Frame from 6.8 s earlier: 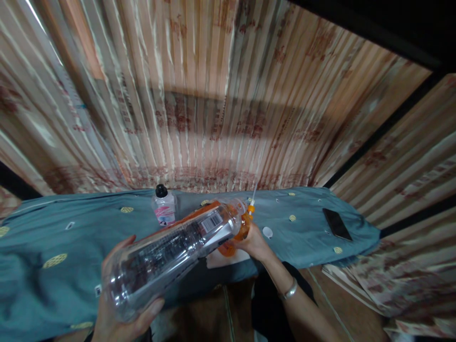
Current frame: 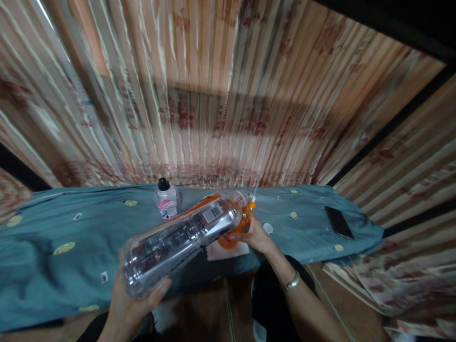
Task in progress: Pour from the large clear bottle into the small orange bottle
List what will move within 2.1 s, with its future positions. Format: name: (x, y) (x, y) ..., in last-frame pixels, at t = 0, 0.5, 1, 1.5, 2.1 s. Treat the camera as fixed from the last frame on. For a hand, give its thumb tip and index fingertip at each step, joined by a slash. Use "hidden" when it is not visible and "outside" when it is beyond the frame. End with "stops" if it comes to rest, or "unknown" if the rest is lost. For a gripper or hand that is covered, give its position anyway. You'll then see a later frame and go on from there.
right hand: (228, 239)/(236, 201) (244, 238)/(240, 226) (242, 236)/(239, 238) (244, 235)/(241, 207) (225, 238)/(229, 218)

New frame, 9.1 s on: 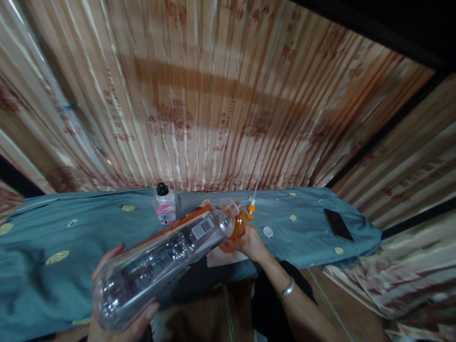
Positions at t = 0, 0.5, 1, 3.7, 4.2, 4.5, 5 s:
large clear plastic bottle: (165, 262) (163, 265) (161, 264) (156, 266) stops
left hand: (154, 292)/(117, 246) (151, 295)/(113, 249) (148, 296)/(113, 251) (146, 293)/(105, 244) (145, 298)/(102, 247) (143, 296)/(108, 250) (141, 298)/(109, 254)

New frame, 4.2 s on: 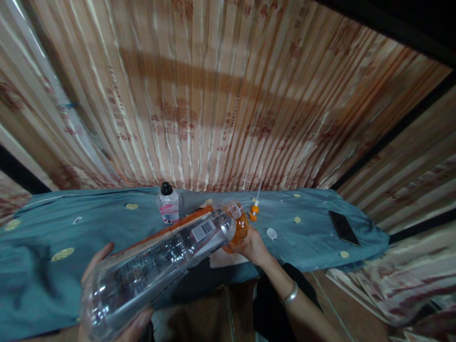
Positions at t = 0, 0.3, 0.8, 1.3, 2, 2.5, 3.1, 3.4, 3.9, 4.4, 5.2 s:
left hand: (149, 299)/(107, 247) (147, 297)/(113, 250) (145, 299)/(114, 253) (148, 293)/(116, 250) (150, 295)/(111, 249) (146, 297)/(111, 248) (150, 298)/(113, 248) (151, 297)/(111, 247) (148, 297)/(106, 246) (151, 298)/(106, 247) (148, 295)/(114, 246)

